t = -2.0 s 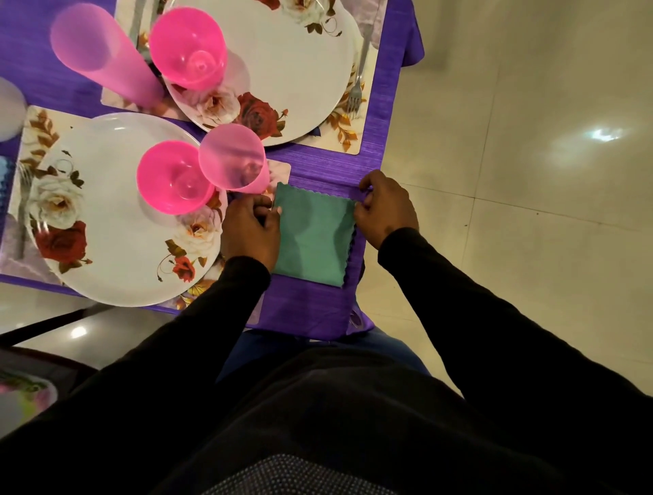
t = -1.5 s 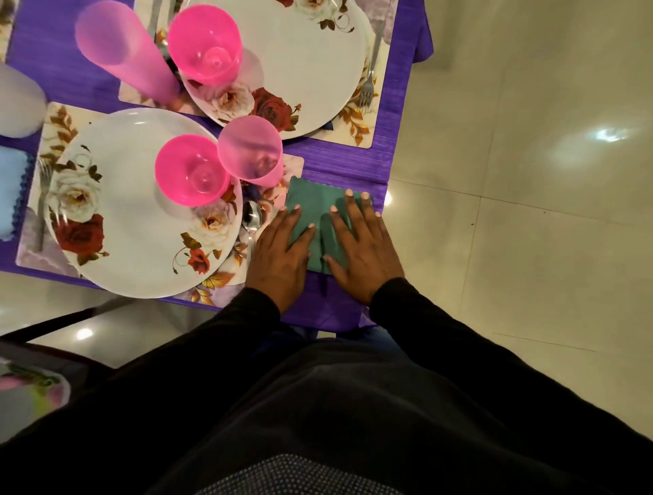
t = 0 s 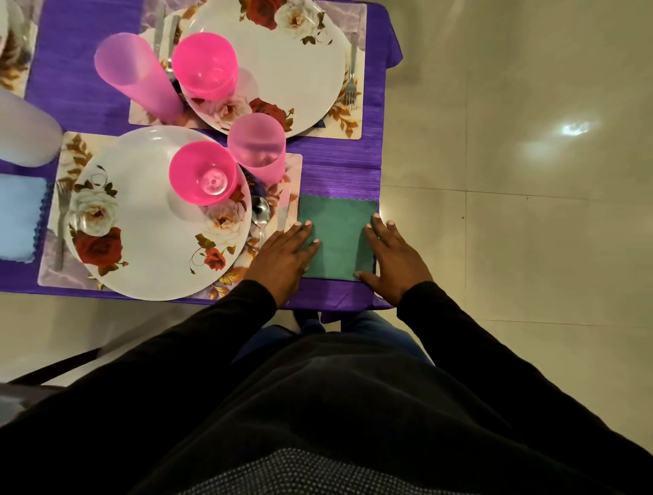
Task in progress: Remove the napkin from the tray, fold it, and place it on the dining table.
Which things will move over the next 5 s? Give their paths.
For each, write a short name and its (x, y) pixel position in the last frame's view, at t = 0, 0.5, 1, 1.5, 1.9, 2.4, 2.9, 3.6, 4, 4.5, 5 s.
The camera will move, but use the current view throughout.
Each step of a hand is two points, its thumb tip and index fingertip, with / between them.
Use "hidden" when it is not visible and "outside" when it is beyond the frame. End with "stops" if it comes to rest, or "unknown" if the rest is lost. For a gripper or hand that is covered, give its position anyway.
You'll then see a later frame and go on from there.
pink-purple napkin: (63, 433) (63, 433) (63, 433) (63, 433) (63, 433) (63, 433) (63, 433) (63, 447) outside outside outside
left hand: (303, 261)/(316, 233) (289, 267)/(314, 230) (294, 240)/(299, 218) (238, 282)/(241, 263) (125, 386)/(127, 371) outside outside outside outside outside outside
right hand: (354, 273)/(369, 222) (356, 275)/(369, 227) (352, 221)/(355, 209) (267, 254)/(269, 250) (124, 379)/(127, 375) outside outside (17, 428)/(23, 424) outside outside outside

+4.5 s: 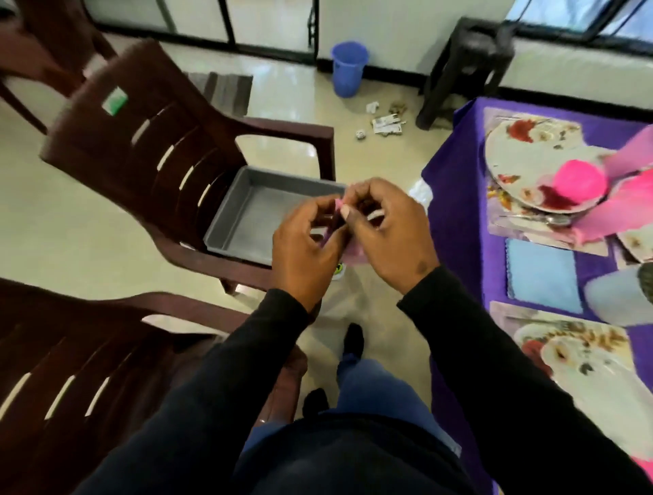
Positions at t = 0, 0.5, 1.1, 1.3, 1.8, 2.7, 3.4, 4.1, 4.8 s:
pink-purple napkin: (350, 237) (433, 358) outside outside outside outside outside outside outside
left hand: (347, 225)/(344, 207) (487, 318)/(495, 314) outside unknown
right hand: (346, 207)/(346, 206) (503, 334)/(523, 291) outside outside outside unknown

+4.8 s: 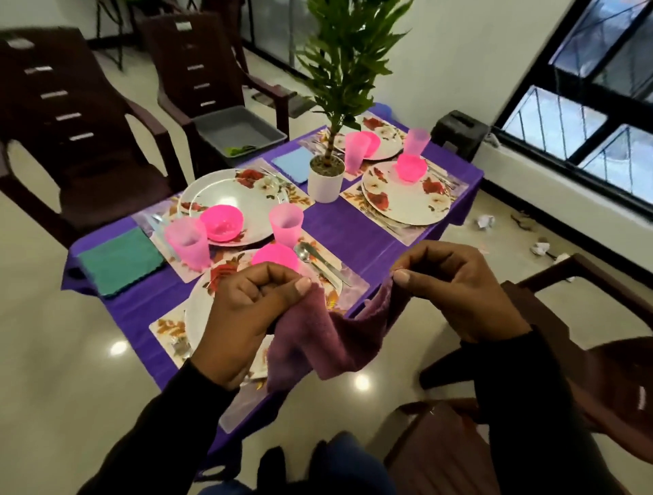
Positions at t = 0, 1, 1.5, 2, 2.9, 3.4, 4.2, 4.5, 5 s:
pink-purple napkin: (332, 337) (406, 210) (398, 200) (385, 195) (383, 166) (386, 174) (365, 211) (370, 230) (374, 237)
left hand: (312, 287)/(307, 287) (399, 194)/(402, 189) (389, 181)/(393, 178) (383, 183)/(387, 175) (352, 144)/(350, 142) (351, 158)/(347, 155) (372, 247)/(373, 244) (384, 271)/(385, 270) (396, 272)/(396, 269)
right hand: (399, 273)/(392, 269) (403, 192)/(401, 189) (397, 178)/(394, 174) (393, 176)/(391, 171) (419, 140)/(415, 128) (411, 138)/(406, 133) (402, 219)/(402, 217) (411, 239)/(410, 241) (413, 245)/(415, 245)

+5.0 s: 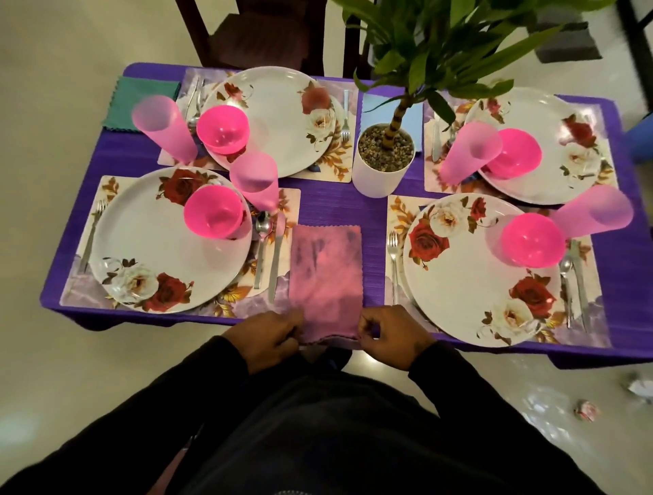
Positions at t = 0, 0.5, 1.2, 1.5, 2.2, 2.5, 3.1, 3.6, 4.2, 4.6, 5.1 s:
pink-purple napkin: (326, 282) (326, 270) (328, 262) (328, 260) (326, 259) (324, 259) (327, 258) (334, 258) (333, 259) (333, 260) (326, 257)
left hand: (298, 342)/(296, 340) (286, 262)/(289, 260) (291, 223)/(294, 223) (291, 219)/(291, 218) (304, 273)/(291, 260) (297, 281)/(291, 264) (300, 272)/(302, 250) (306, 263)/(305, 241) (305, 269)/(298, 246) (304, 273)/(298, 250) (372, 260)/(373, 239)
right hand: (363, 337)/(363, 341) (364, 266)/(364, 266) (363, 227)/(363, 228) (363, 223)/(361, 225) (333, 282)/(333, 247) (331, 282)/(332, 245) (336, 281)/(341, 243) (356, 271)/(363, 247) (357, 277)/(364, 246) (354, 277)/(367, 245) (397, 265)/(403, 250)

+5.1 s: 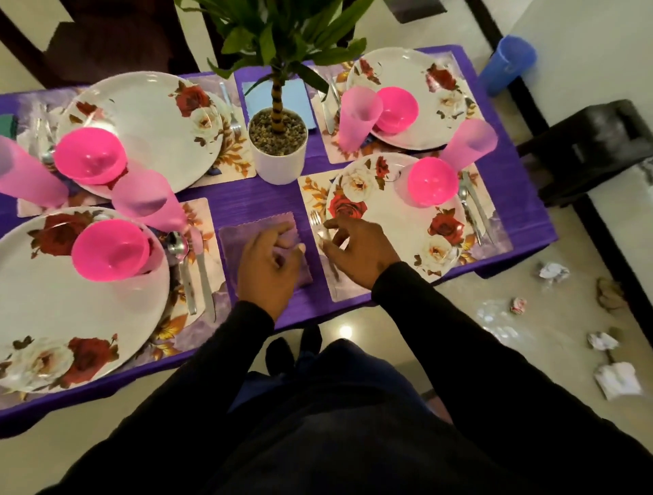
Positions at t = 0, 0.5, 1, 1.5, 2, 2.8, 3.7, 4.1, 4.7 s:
left hand: (298, 245)/(293, 224) (427, 249)/(428, 238) (571, 214)/(568, 201) outside/(650, 160) outside outside outside outside (275, 50)/(271, 52)
right hand: (322, 241)/(324, 225) (460, 225)/(457, 222) (567, 205)/(555, 202) outside outside outside outside outside (268, 52)/(274, 39)

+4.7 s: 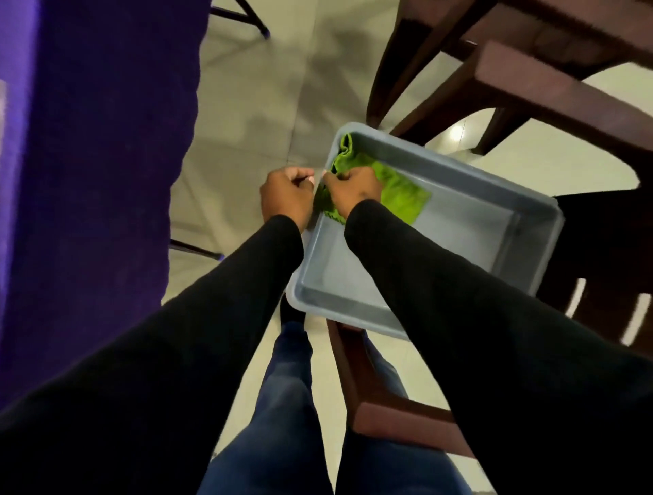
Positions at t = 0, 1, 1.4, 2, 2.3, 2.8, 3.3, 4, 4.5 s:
lime green napkin: (383, 189) (261, 308) outside outside outside outside outside outside outside
left hand: (309, 180)/(314, 174) (136, 394)/(151, 396) outside outside outside outside outside unknown
right hand: (325, 173)/(339, 191) (227, 385)/(203, 398) outside outside unknown

